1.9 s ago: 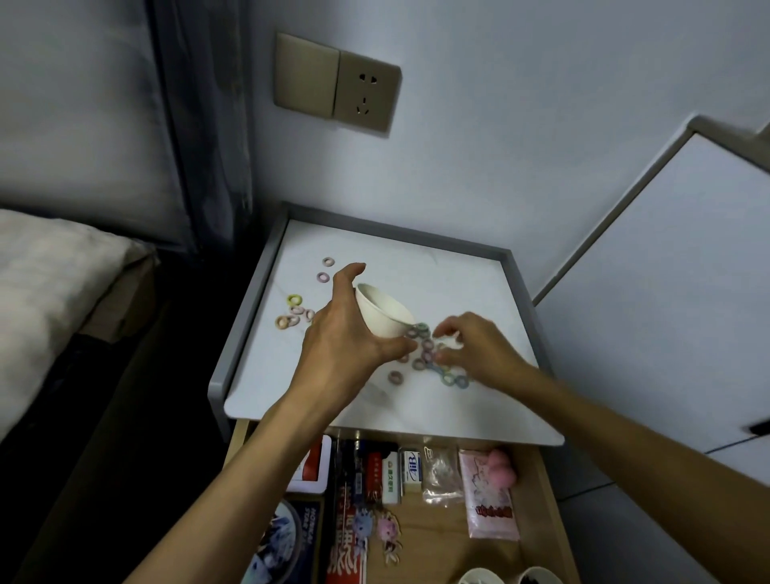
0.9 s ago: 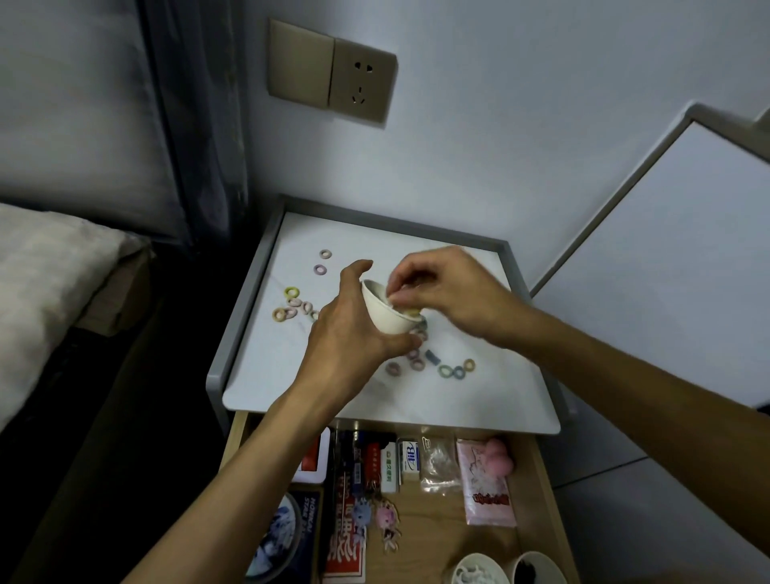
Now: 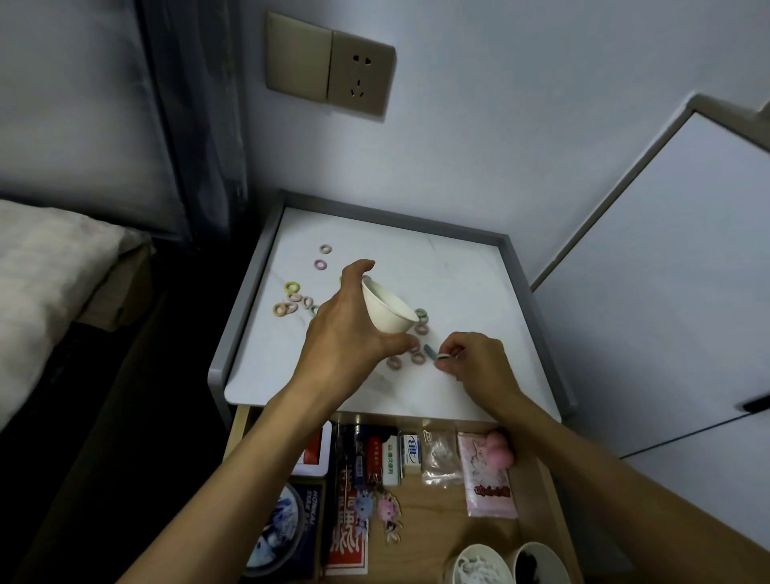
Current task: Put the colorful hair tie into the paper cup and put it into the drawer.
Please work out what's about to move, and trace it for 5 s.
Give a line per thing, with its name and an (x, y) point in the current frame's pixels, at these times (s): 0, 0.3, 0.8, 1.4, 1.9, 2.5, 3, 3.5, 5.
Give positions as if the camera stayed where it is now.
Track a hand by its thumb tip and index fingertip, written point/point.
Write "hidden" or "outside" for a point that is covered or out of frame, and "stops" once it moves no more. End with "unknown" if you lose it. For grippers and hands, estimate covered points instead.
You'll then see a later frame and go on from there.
white paper cup: (389, 307) (388, 308) (386, 311) (371, 297) (372, 300) (347, 290) (330, 286) (333, 291) (312, 286)
bunch of green, blue and orange hair ties: (443, 356) (451, 331) hidden hidden hidden hidden hidden hidden hidden
bunch of gray-blue and mauve hair ties: (421, 321) (421, 321) (421, 321) (413, 311) (416, 274) hidden hidden hidden hidden
bunch of pink hair ties: (410, 358) (410, 358) (410, 358) (410, 358) (410, 358) (410, 358) (390, 354) (400, 301) hidden
left hand: (418, 340)/(374, 258) (416, 342)/(374, 259) (417, 343)/(379, 258) (402, 328)/(357, 247) (403, 331)/(358, 252) (385, 322)/(333, 243) (369, 315)/(319, 236) (373, 321)/(321, 240) (352, 315)/(295, 230)
right hand: (433, 366)/(439, 361) (445, 328)/(448, 328) (391, 303)/(372, 288) (405, 320)/(402, 315) (415, 273)/(409, 272) (405, 333)/(410, 310) (389, 363)/(389, 353) (399, 307)/(399, 299) (316, 273)/(312, 262)

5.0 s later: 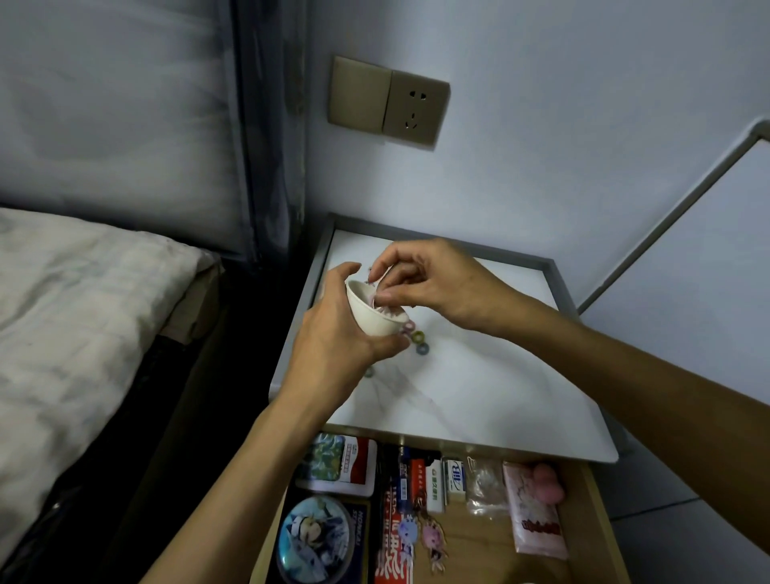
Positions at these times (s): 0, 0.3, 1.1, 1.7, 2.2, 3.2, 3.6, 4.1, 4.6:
white paper cup: (375, 309) (371, 307) (348, 300) (358, 310) (327, 293) (309, 288) (313, 287) (324, 292) (323, 293)
bunch of yellow and lilac hair ties: hidden (391, 300) (391, 300) (391, 300) (391, 300) (391, 300) (398, 301) (310, 251) hidden
left hand: (413, 339)/(360, 256) (408, 332)/(354, 254) (389, 327)/(329, 251) (397, 337)/(341, 254) (368, 317)/(308, 245) (351, 313)/(290, 242) (357, 311)/(295, 241) (364, 321)/(314, 247) (364, 321)/(310, 247)
right hand: (379, 297)/(376, 287) (398, 273)/(384, 274) (399, 333)/(397, 331) (360, 303)/(346, 295) (403, 293)/(408, 280) (412, 295)/(402, 291) (402, 314)/(404, 306) (337, 282)/(332, 269) (388, 303)/(382, 276)

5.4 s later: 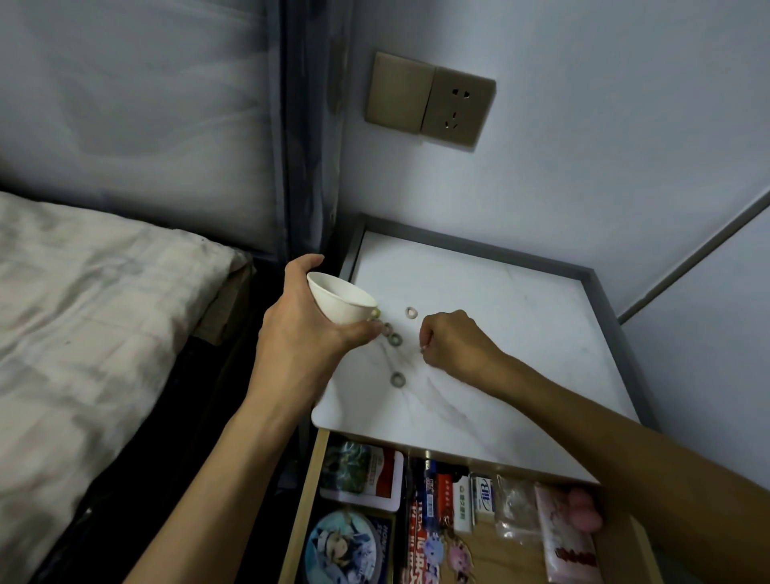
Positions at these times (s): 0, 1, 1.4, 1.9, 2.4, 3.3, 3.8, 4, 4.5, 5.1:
white paper cup: (342, 300) (341, 292) (311, 278) (310, 284) (350, 299) (333, 288) (349, 298) (362, 307) (346, 299) (368, 324)
gray-green hair tie: (397, 379) (397, 379) (397, 379) (397, 379) (397, 379) (397, 379) (397, 379) (397, 379) (397, 379) (433, 374)
left hand: (384, 325)/(325, 253) (381, 323)/(323, 247) (353, 299)/(282, 231) (356, 304)/(289, 237) (390, 326)/(337, 251) (380, 315)/(319, 242) (389, 327)/(334, 251) (399, 334)/(352, 259) (385, 324)/(328, 253) (403, 342)/(349, 267)
right hand: (428, 352)/(423, 352) (403, 275)/(400, 269) (371, 323)/(366, 306) (399, 312)/(394, 313) (344, 292)/(328, 283) (393, 337)/(382, 342) (403, 262)/(398, 256) (361, 306)/(339, 290) (395, 365)/(396, 341) (434, 372)/(427, 366)

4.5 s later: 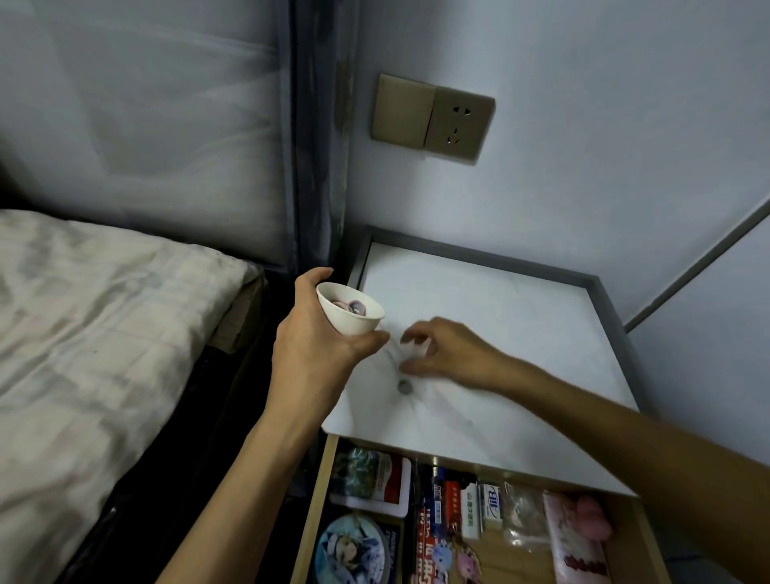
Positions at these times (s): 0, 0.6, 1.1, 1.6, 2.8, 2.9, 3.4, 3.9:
white paper cup: (350, 309) (370, 333) (445, 383) (584, 493) outside stops
wooden drawer with gray front: (479, 526) (479, 526) (479, 526) (479, 526) (479, 526) (479, 526) (464, 536) (472, 479)
gray-green hair tie: (404, 387) (437, 381) hidden hidden hidden hidden hidden hidden
left hand: (389, 333)/(335, 266) (406, 350)/(354, 278) (463, 399)/(422, 322) (542, 499)/(517, 388) outside outside/(483, 583) (483, 564)/(468, 532) (457, 495)/(445, 467)
right hand: (400, 373)/(401, 349) (438, 380)/(431, 373) (423, 350)/(408, 329) (528, 413)/(513, 414) outside outside outside (526, 525)/(523, 427)

